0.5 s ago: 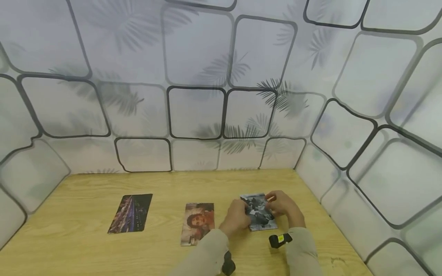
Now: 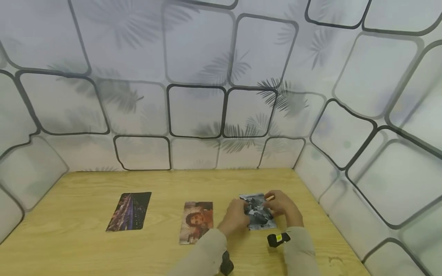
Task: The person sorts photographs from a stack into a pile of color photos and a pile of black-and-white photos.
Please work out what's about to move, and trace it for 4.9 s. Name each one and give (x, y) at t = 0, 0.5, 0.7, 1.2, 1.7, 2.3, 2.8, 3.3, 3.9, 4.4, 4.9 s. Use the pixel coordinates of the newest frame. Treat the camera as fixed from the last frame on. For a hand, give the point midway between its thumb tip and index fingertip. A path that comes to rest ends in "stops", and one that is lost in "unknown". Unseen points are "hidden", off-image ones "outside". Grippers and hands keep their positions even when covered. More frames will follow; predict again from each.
left hand: (246, 212) (245, 210) (238, 206) (198, 201) (184, 210) (184, 212) (184, 214) (186, 213) (183, 215) (183, 214) (186, 212)
right hand: (264, 201) (264, 199) (261, 193) (227, 198) (212, 209) stops

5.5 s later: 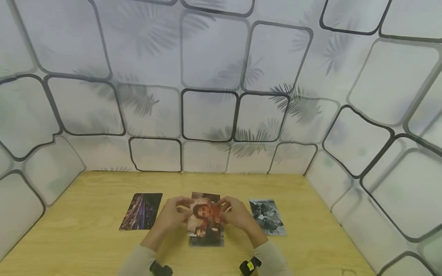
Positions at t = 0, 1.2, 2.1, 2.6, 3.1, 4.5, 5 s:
reddish color portrait photo: (205, 215) (152, 205) (143, 210) stops
gray black-and-white photo of people: (207, 239) (207, 239) (207, 239) (207, 239) (207, 239) (207, 226) (204, 225)
left hand: (193, 207) (139, 199) (130, 208) (131, 207) (139, 200) (195, 219) (195, 219)
right hand: (217, 209) (164, 203) (154, 208) (155, 208) (160, 206) (220, 211) (218, 213)

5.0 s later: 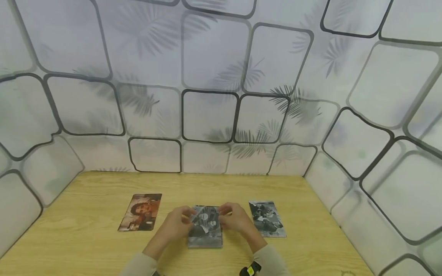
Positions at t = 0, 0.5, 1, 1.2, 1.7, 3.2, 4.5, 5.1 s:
gray black-and-white photo of people: (205, 226) (206, 225) (206, 222) (206, 222) (204, 221) (238, 212) (265, 213) (268, 217)
left hand: (194, 220) (194, 218) (194, 218) (194, 219) (192, 215) (227, 212) (251, 212) (254, 214)
right hand: (218, 215) (218, 214) (218, 218) (218, 217) (218, 216) (249, 203) (275, 208) (279, 210)

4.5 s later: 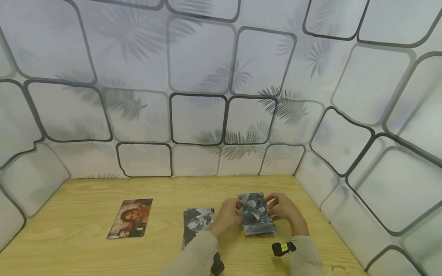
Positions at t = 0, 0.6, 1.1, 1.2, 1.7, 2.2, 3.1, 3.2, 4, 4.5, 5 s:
left hand: (243, 212) (245, 214) (247, 216) (247, 216) (247, 216) (230, 212) (188, 219) (188, 219) (186, 217) stops
right hand: (266, 207) (270, 210) (270, 212) (270, 212) (269, 211) (249, 202) (214, 217) (213, 217) (212, 220) stops

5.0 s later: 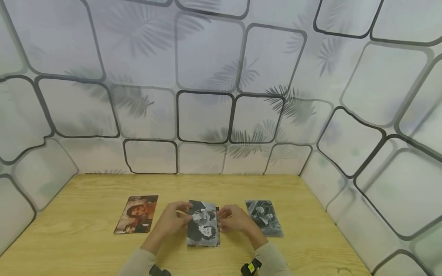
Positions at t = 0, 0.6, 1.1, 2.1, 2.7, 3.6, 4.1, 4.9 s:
black-and-white photo of two faces: (203, 223) (202, 220) (204, 219) (241, 215) (263, 213) (264, 218) stops
left hand: (192, 213) (191, 210) (193, 209) (228, 211) (248, 210) (251, 215) (251, 215) (212, 209)
right hand: (217, 220) (219, 215) (218, 214) (250, 207) (272, 206) (273, 213) (273, 211) (240, 208)

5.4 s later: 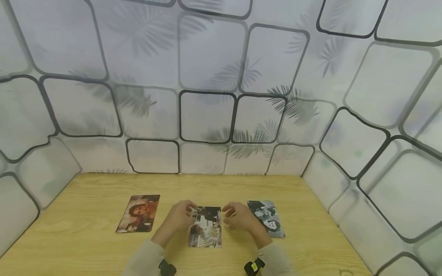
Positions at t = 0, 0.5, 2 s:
color photo of figures in white: (205, 226) (205, 226) (140, 212)
left hand: (195, 213) (192, 216) (129, 205)
right hand: (223, 216) (216, 217) (153, 213)

